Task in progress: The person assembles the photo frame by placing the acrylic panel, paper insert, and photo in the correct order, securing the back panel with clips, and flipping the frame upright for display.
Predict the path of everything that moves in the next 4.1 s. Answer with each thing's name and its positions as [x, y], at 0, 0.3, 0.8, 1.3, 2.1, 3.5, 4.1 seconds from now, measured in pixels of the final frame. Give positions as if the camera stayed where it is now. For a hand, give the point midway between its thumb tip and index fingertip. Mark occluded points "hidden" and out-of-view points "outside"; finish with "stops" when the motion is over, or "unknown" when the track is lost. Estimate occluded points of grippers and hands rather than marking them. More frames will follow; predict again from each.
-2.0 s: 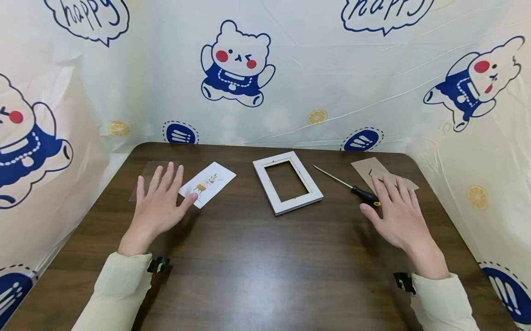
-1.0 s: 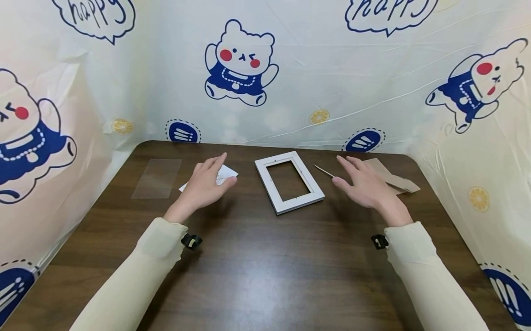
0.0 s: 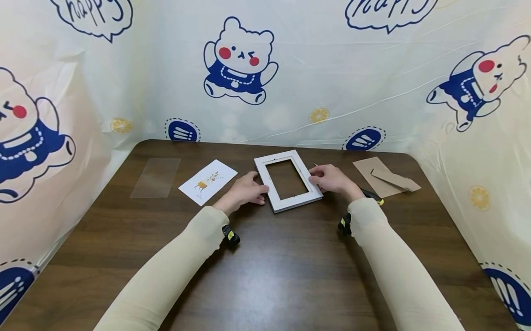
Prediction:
white picture frame: [288, 180] [287, 182] [291, 185] [291, 190] [291, 198] stops
left hand: [255, 181] [256, 182] [259, 182] [260, 185] [260, 192] [154, 163] [145, 171]
right hand: [302, 176] [301, 179] [303, 184] [305, 190] [306, 198] stops

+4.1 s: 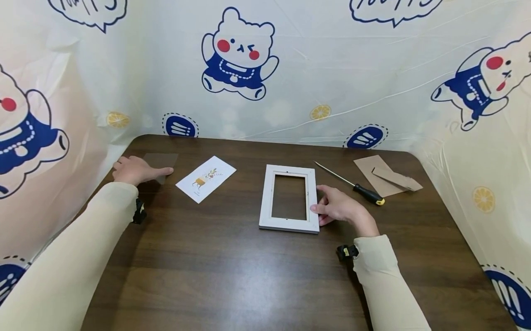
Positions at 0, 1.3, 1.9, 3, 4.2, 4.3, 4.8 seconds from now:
clear acrylic panel: [154, 173] hidden [165, 160] [249, 173] [289, 191] [289, 192] [289, 195]

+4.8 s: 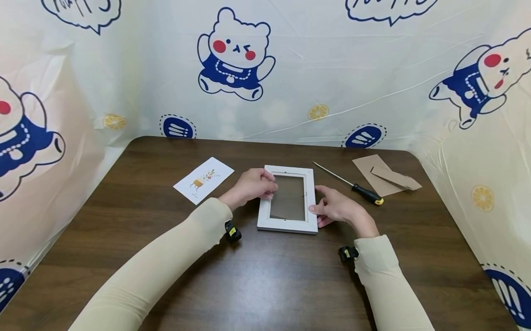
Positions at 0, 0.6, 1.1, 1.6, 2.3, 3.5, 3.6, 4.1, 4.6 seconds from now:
left hand: [268, 185] [266, 182] [265, 190] [268, 185] [263, 177] [203, 179] stops

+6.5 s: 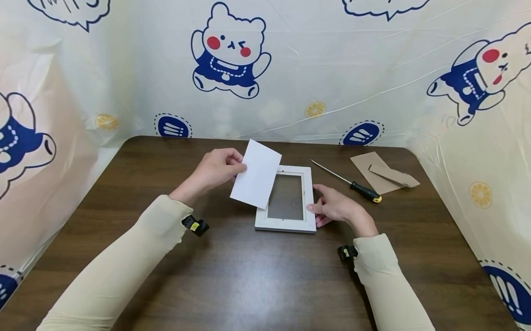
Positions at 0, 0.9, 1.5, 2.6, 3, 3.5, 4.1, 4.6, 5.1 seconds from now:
white photo card with flower print: [256, 174] [277, 190] [282, 193] [286, 195] stops
left hand: [236, 167] [257, 183] [260, 184] [261, 185] [261, 183] [253, 181] [251, 187] [251, 190] [252, 191]
right hand: [301, 196] [301, 196] [302, 196] [302, 196] [302, 197] [302, 196] [302, 196] [312, 186] [368, 159]

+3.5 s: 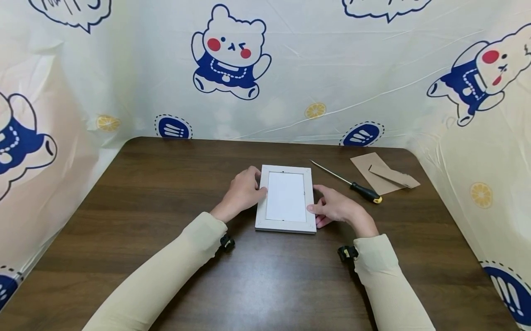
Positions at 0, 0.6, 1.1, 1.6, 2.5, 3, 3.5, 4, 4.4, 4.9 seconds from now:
brown back panel with stand: [381, 174] [381, 174] [381, 174] [381, 174] [383, 174] [385, 173] [383, 168] [350, 153] [319, 169] [295, 188]
left hand: [254, 181] [251, 188] [252, 191] stops
right hand: [302, 197] [303, 197] [312, 187] [368, 160] [380, 176] [383, 176] [383, 159] [356, 147] [323, 165] [299, 182]

